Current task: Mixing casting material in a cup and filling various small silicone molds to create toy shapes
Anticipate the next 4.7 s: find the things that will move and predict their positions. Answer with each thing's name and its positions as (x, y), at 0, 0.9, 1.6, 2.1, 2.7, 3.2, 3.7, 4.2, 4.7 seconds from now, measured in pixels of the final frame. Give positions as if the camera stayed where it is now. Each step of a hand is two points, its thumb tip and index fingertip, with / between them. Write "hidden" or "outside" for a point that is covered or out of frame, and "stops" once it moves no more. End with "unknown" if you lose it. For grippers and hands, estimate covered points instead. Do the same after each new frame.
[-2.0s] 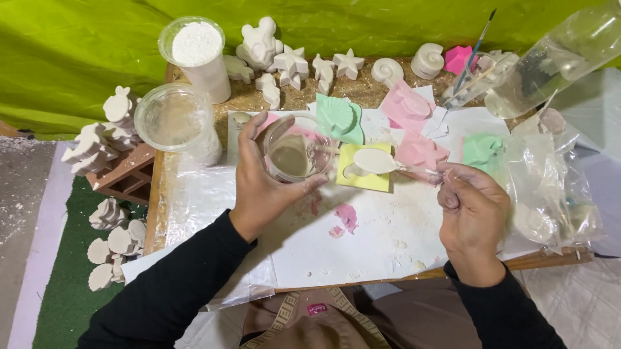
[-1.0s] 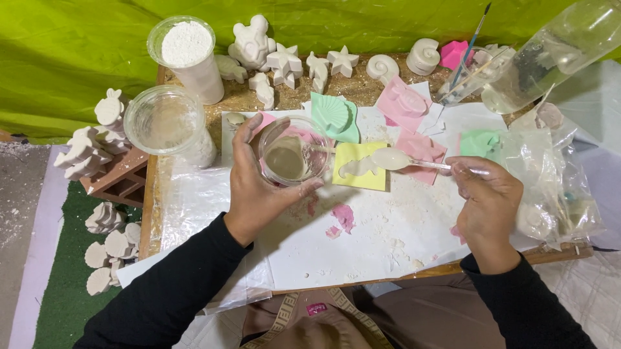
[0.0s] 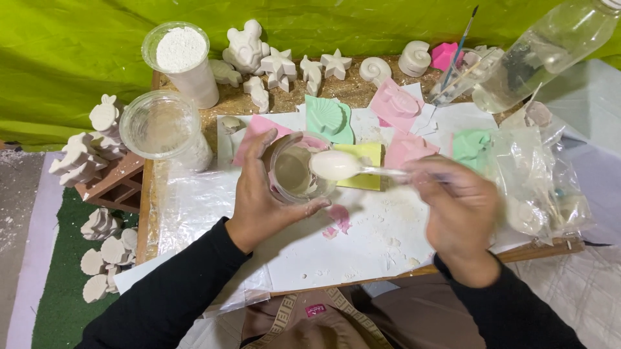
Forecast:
clear plastic mixing cup: (299, 170) (309, 187) (303, 181) (300, 185) (301, 181) (304, 176) (312, 179) (348, 118) (256, 110)
clear plastic spoon: (371, 171) (337, 199) (331, 196) (331, 199) (329, 198) (320, 190) (339, 166) (361, 138) hidden
left hand: (326, 204)/(273, 133) (330, 225)/(308, 152) (328, 213)/(285, 147) (328, 215)/(293, 143) (324, 214)/(274, 151) (322, 214)/(271, 146) (313, 226)/(266, 117) (325, 247)/(275, 177) (334, 258)/(328, 255)
right hand: (417, 177)/(418, 162) (398, 183)/(400, 158) (379, 179)/(385, 155) (377, 182)/(384, 158) (407, 172)/(406, 154) (387, 189)/(384, 163) (325, 223)/(290, 156) (348, 157)/(307, 65) (245, 138)/(211, 78)

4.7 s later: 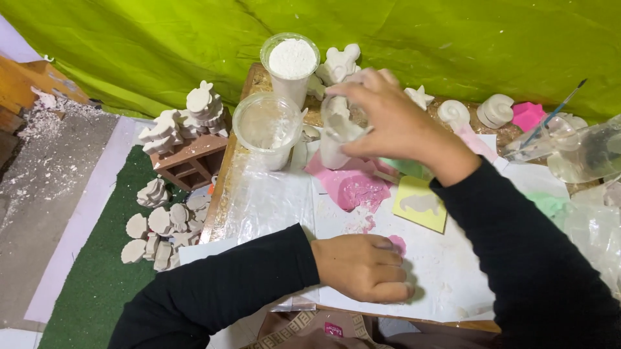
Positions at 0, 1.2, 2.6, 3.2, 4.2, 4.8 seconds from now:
clear plastic mixing cup: (343, 126) (325, 131) stops
yellow seahorse silicone mold: (421, 204) (421, 204) (415, 212) stops
left hand: (410, 290)/(401, 285) (397, 212)/(389, 191) (392, 216)/(389, 194) (384, 219)/(386, 196) stops
right hand: (344, 152)/(326, 91) (460, 226)/(456, 208) (440, 230)/(439, 202) (441, 234)/(440, 200) (443, 233)/(442, 199) (442, 232)/(440, 206)

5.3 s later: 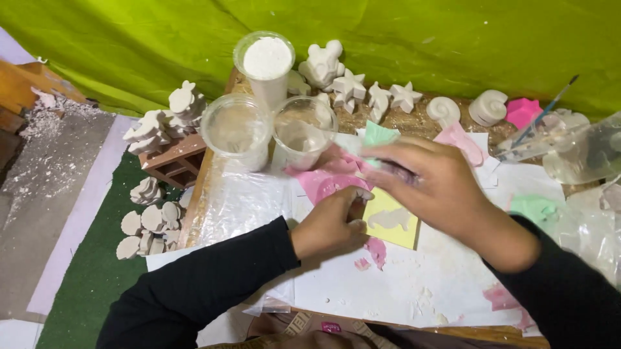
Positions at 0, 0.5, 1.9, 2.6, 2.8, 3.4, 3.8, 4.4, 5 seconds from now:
clear plastic spoon: (305, 143) (307, 136) (386, 118) (431, 226) (427, 228) (467, 162) (320, 129) (322, 135) (322, 135)
right hand: (369, 179)/(361, 156) (306, 123)/(306, 122) (448, 105)/(432, 100) (485, 244)/(468, 233) (477, 254)/(459, 246) (536, 186)/(525, 174) (338, 118)/(330, 114) (434, 216)/(433, 191) (421, 226)/(427, 194)

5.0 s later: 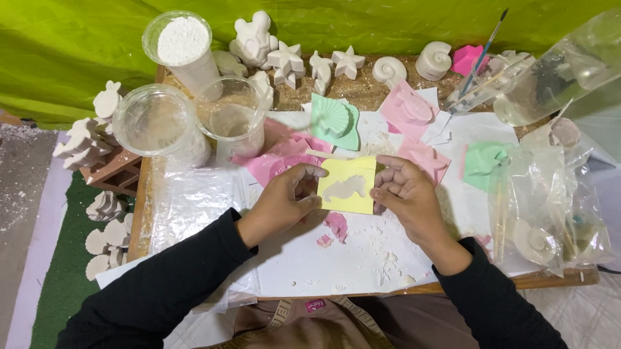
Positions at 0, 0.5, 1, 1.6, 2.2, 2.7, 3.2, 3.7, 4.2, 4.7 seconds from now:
pink starfish silicone mold: (425, 159) (425, 159) (425, 159) (425, 159) (425, 159) (414, 164) (421, 161) (436, 170) stops
right hand: (375, 192)/(377, 159) (371, 197)/(372, 166) (370, 201)/(372, 168) (371, 201)/(374, 168) (370, 201)/(373, 169) (411, 177)/(420, 150) (400, 178)/(403, 159) (374, 194)/(375, 166) stops

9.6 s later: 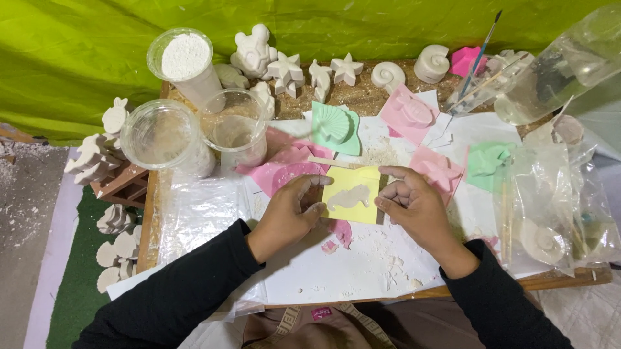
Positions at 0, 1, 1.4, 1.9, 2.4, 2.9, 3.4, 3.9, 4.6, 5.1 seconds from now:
left hand: (321, 206)/(328, 183) (323, 210)/(328, 183) (310, 202)/(313, 179) (245, 193)/(251, 174) (275, 238)/(275, 209) (330, 219)/(330, 193) (319, 213)/(328, 190) (320, 216)/(328, 190) (285, 229)/(296, 207) (97, 289)/(96, 285)

